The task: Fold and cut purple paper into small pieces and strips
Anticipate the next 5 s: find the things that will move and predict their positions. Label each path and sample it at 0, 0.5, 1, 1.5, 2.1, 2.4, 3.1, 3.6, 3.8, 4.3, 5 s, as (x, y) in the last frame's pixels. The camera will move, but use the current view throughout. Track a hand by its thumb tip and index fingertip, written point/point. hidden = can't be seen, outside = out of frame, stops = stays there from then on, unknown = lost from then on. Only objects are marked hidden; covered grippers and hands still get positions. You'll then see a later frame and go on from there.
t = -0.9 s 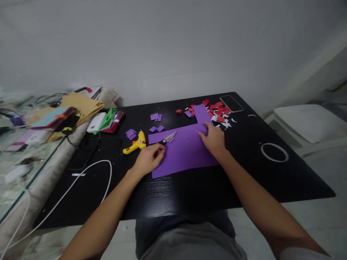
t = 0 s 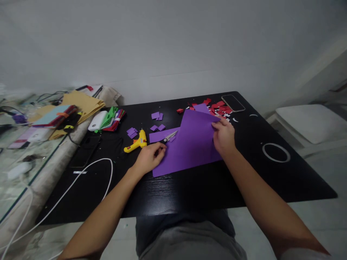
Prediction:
purple paper sheet: (195, 137) (185, 143) (170, 131) (158, 125) (174, 150) (177, 154) (171, 164) (167, 169) (163, 169) (161, 169) (157, 181)
left hand: (164, 150)/(166, 149) (168, 150)/(167, 147) (151, 139)/(150, 141) (152, 137)/(147, 144) (160, 147)/(157, 151) (161, 150)/(159, 153) (160, 146)/(169, 146) (173, 158)/(174, 146) (175, 161)/(173, 146) (176, 162)/(173, 147) (173, 156)/(168, 149)
right hand: (211, 124)/(211, 117) (198, 129)/(199, 124) (197, 129)/(200, 125) (195, 131)/(197, 127) (188, 134)/(190, 133) (184, 137)/(185, 134) (178, 147)/(181, 142) (174, 153)/(177, 145) (175, 150)/(177, 145) (178, 145)/(180, 142) (172, 156)/(172, 150)

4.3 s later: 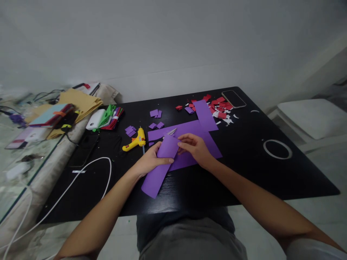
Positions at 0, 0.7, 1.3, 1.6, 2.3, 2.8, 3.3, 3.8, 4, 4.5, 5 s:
purple paper sheet: (160, 167) (156, 179) (154, 181) stops
left hand: (175, 160)/(172, 145) (172, 154)/(167, 147) (170, 153)/(171, 153) (170, 154)/(170, 153) (170, 155)/(170, 153) (171, 157)/(168, 149) stops
right hand: (177, 143)/(179, 140) (171, 155)/(171, 148) (171, 156)/(171, 150) (171, 157)/(171, 150) (171, 158)/(171, 150) (171, 159)/(171, 152) stops

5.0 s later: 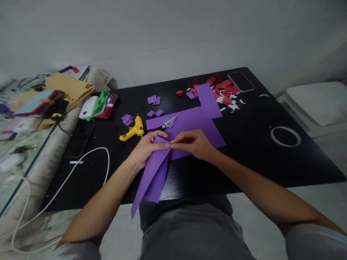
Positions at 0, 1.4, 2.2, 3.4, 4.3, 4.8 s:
purple paper sheet: (153, 173) (159, 169) (161, 166) (170, 141) (187, 162) (190, 168)
left hand: (172, 146)/(167, 137) (163, 133)/(159, 137) (162, 132)/(160, 139) (159, 139)/(156, 140) (174, 141)/(164, 146) (179, 147)/(170, 151)
right hand: (171, 148)/(171, 143) (178, 138)/(181, 141) (180, 137)/(182, 139) (188, 120)/(192, 124) (175, 144)/(173, 140) (173, 141)/(175, 134)

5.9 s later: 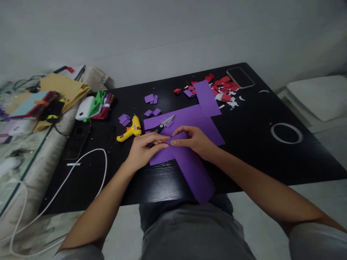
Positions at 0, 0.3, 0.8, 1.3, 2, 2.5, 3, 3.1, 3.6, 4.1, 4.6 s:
purple paper sheet: (191, 168) (193, 168) (193, 169) (193, 169) (194, 169) (193, 169) (192, 170) (192, 169) (186, 165) (183, 159) (181, 155)
left hand: (169, 146)/(170, 139) (169, 148)/(171, 140) (170, 148)/(170, 141) (170, 148)/(171, 142) (170, 148)/(171, 142) (171, 149)/(171, 142) (170, 144)/(166, 150) (169, 144)/(166, 150) (163, 140)/(161, 146) (161, 137)/(158, 144) (159, 134)/(157, 142)
right hand: (171, 143)/(173, 136) (170, 145)/(173, 138) (170, 146)/(173, 138) (170, 146)/(172, 138) (170, 146)/(173, 138) (170, 146)/(173, 138) (169, 146)/(172, 138) (169, 145)/(172, 138) (173, 133)/(177, 136) (173, 132)/(179, 138) (173, 131)/(180, 139)

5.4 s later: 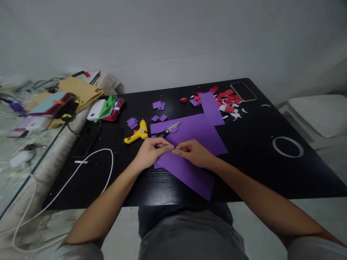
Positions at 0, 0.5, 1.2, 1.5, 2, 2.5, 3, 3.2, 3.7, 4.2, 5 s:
purple paper sheet: (187, 171) (186, 168) (179, 160) (176, 156) (168, 142) (173, 137) (179, 147) (175, 138) (175, 145) (177, 149) (178, 165)
left hand: (175, 147)/(173, 149) (171, 142)/(170, 146) (164, 134)/(162, 140) (160, 132)/(158, 137) (145, 122)/(146, 129) (173, 145)/(167, 151) (166, 142)/(168, 139) (167, 141)/(170, 138) (171, 139)/(162, 132) (175, 142)/(167, 144) (172, 144)/(165, 132)
right hand: (171, 152)/(173, 158) (172, 151)/(178, 158) (174, 149)/(182, 157) (175, 148)/(182, 154) (180, 139)/(182, 145) (179, 140)/(180, 141) (185, 136)/(184, 128) (186, 129)/(184, 131) (180, 137)/(182, 141) (179, 138)/(183, 141) (174, 147)/(176, 152)

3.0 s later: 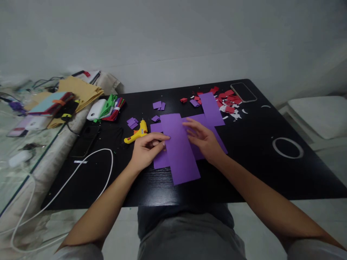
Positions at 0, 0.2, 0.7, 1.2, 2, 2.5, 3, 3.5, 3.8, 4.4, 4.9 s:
purple paper sheet: (179, 147) (175, 138) (175, 145) (177, 149) (178, 165) (180, 170) (186, 173) (171, 157) (161, 146) (171, 160) (179, 169)
left hand: (167, 142)/(168, 139) (167, 142)/(170, 138) (172, 139)/(162, 133) (175, 143)/(167, 144) (173, 145)/(166, 132) (174, 146)/(168, 135) (175, 147)/(168, 136) (158, 133)/(150, 125) (145, 126)/(137, 120) (161, 135)/(155, 128) (171, 142)/(164, 135)
right hand: (185, 136)/(185, 128) (186, 129)/(184, 131) (181, 137)/(183, 141) (179, 138)/(183, 142) (174, 147)/(176, 152) (173, 152)/(175, 157) (174, 150)/(174, 154) (177, 149)/(178, 154) (180, 145)/(180, 149) (182, 138)/(184, 139) (178, 150)/(178, 152)

